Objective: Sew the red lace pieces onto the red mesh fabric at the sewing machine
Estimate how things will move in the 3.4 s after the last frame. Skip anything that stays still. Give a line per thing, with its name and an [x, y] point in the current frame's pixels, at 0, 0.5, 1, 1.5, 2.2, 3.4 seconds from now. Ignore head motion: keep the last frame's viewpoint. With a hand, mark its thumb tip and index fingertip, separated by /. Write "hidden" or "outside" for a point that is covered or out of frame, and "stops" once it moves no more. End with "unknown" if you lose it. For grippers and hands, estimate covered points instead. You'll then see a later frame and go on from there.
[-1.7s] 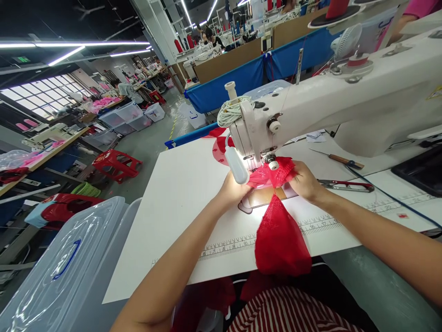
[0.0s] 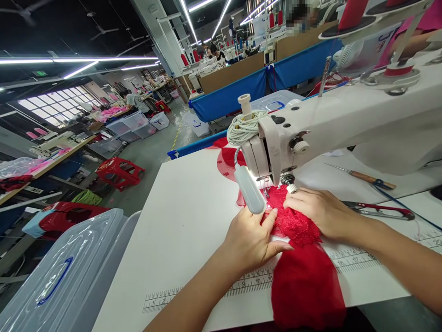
red lace piece: [290, 219] [287, 216] [288, 216] [285, 214] [283, 204] [284, 208]
red mesh fabric panel: [307, 287] [306, 284] [307, 282] [306, 282] [303, 285] [291, 287]
left hand: [295, 252]/[274, 212] [290, 242]/[272, 206] [291, 245]/[272, 209] [289, 244]/[271, 206] [263, 214]/[272, 213] [268, 211]/[269, 222]
right hand: [292, 208]/[300, 219] [292, 208]/[283, 210] [295, 206]/[294, 215] [297, 208]/[292, 213] [288, 207]/[283, 210] [286, 224]/[291, 219]

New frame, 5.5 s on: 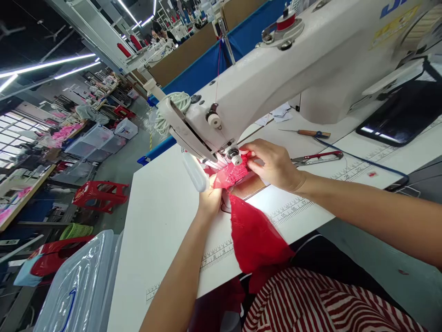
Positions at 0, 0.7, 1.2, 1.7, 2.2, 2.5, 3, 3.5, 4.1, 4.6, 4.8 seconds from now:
red lace piece: [231, 173] [230, 172] [242, 184] [243, 184] [240, 172] [242, 175] [242, 182] stops
red mesh fabric panel: [257, 238] [257, 236] [257, 238] [257, 238] [263, 232] [263, 231] [263, 235] stops
right hand: [253, 155]/[241, 155] [244, 167]/[249, 163] [253, 170]/[256, 182] [252, 183]/[243, 187] [253, 174]/[246, 178] [245, 174]/[244, 180] [246, 180]/[242, 187] [261, 182]/[243, 185] [259, 184]/[243, 186] [260, 183]/[246, 185] [260, 182]/[246, 185]

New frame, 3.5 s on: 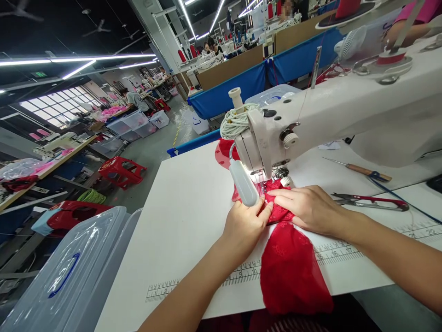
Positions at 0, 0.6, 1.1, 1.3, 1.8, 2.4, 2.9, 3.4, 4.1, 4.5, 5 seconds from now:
red lace piece: [277, 205] [275, 204] [277, 204] [277, 204] [277, 203] [276, 201] [273, 196] [273, 197] [274, 198] [273, 199] [273, 203]
red mesh fabric panel: [293, 271] [293, 271] [293, 270] [293, 271] [293, 270] [293, 270] [292, 271] [290, 270] [289, 272] [291, 274] [293, 282]
left hand: [258, 208]/[271, 205] [257, 211]/[266, 209] [259, 211]/[270, 205] [266, 218]/[272, 205] [290, 240]/[269, 203] [288, 239]/[268, 200] [255, 207]/[269, 205] [267, 209]/[267, 221] [264, 210]/[267, 222] [262, 214]/[268, 224] [288, 240]/[271, 224]
right hand: [296, 208]/[275, 205] [293, 209]/[275, 206] [294, 208]/[278, 206] [294, 207]/[278, 205] [298, 202]/[275, 198] [300, 202]/[276, 200] [279, 206]/[275, 207] [280, 208]/[273, 205] [292, 204]/[281, 204] [291, 203]/[280, 209] [295, 203]/[281, 207]

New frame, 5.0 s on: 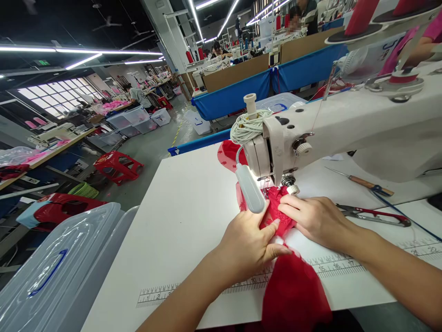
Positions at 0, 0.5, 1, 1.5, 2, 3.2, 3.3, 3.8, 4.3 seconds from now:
red lace piece: [276, 209] [278, 209] [281, 208] [274, 198] [278, 194] [275, 203] [275, 203] [277, 205] [278, 207]
red mesh fabric panel: [295, 293] [297, 294] [295, 290] [287, 279] [289, 275] [287, 278] [287, 277] [286, 279] [287, 286]
left hand: [292, 250]/[273, 231] [294, 259]/[278, 225] [270, 231]/[275, 220] [259, 203]/[261, 204] [262, 198]/[260, 202] [272, 214]/[264, 217] [269, 213]/[264, 218] [266, 217]/[269, 225] [289, 243]/[278, 223]
right hand: [297, 211]/[284, 214] [296, 214]/[281, 214] [303, 208]/[284, 209] [302, 192]/[291, 194] [306, 182]/[305, 184] [289, 204]/[286, 208] [289, 204]/[286, 208] [289, 212]/[276, 211] [291, 210]/[281, 215]

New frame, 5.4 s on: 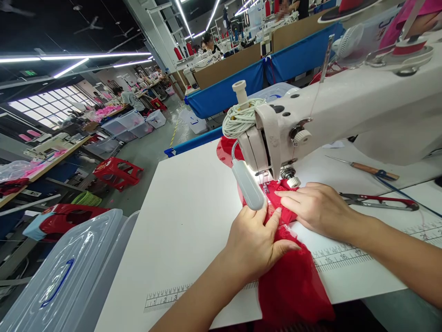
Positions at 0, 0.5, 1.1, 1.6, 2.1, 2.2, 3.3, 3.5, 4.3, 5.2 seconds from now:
red lace piece: [279, 201] [279, 200] [276, 197] [274, 197] [273, 199] [274, 199] [271, 192] [271, 192] [270, 189] [260, 185]
red mesh fabric panel: [293, 279] [294, 279] [292, 279] [294, 275] [293, 273] [293, 273] [292, 269] [296, 271] [305, 270] [300, 265]
left hand: [303, 246]/[281, 212] [295, 237]/[275, 205] [301, 249]/[275, 204] [291, 233]/[272, 199] [262, 207]/[264, 217] [263, 206]/[267, 214] [265, 206]/[271, 211] [276, 218]/[273, 213] [304, 249]/[276, 206] [304, 238]/[278, 197]
right hand: [300, 203]/[291, 210] [282, 203]/[281, 199] [282, 208]/[280, 203] [290, 194]/[277, 196] [284, 201]/[275, 198] [281, 204]/[273, 201] [295, 198]/[285, 205] [293, 200]/[286, 206] [291, 198]/[287, 204] [287, 198]/[275, 203]

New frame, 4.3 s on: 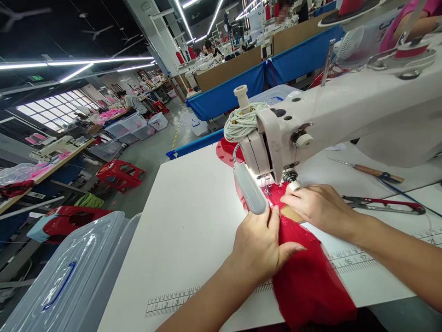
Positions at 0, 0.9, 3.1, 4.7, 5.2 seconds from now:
red lace piece: [272, 193] [263, 188] [239, 170] [227, 188] [227, 188]
red mesh fabric panel: [309, 276] [304, 270] [286, 248] [308, 275] [297, 274]
left hand: [308, 254]/[278, 209] [308, 243]/[280, 200] [244, 179]/[244, 172] [277, 264]/[303, 262] [273, 280]/[287, 261]
right hand: [294, 201]/[289, 207] [289, 201]/[277, 206] [294, 193]/[279, 197] outside unknown

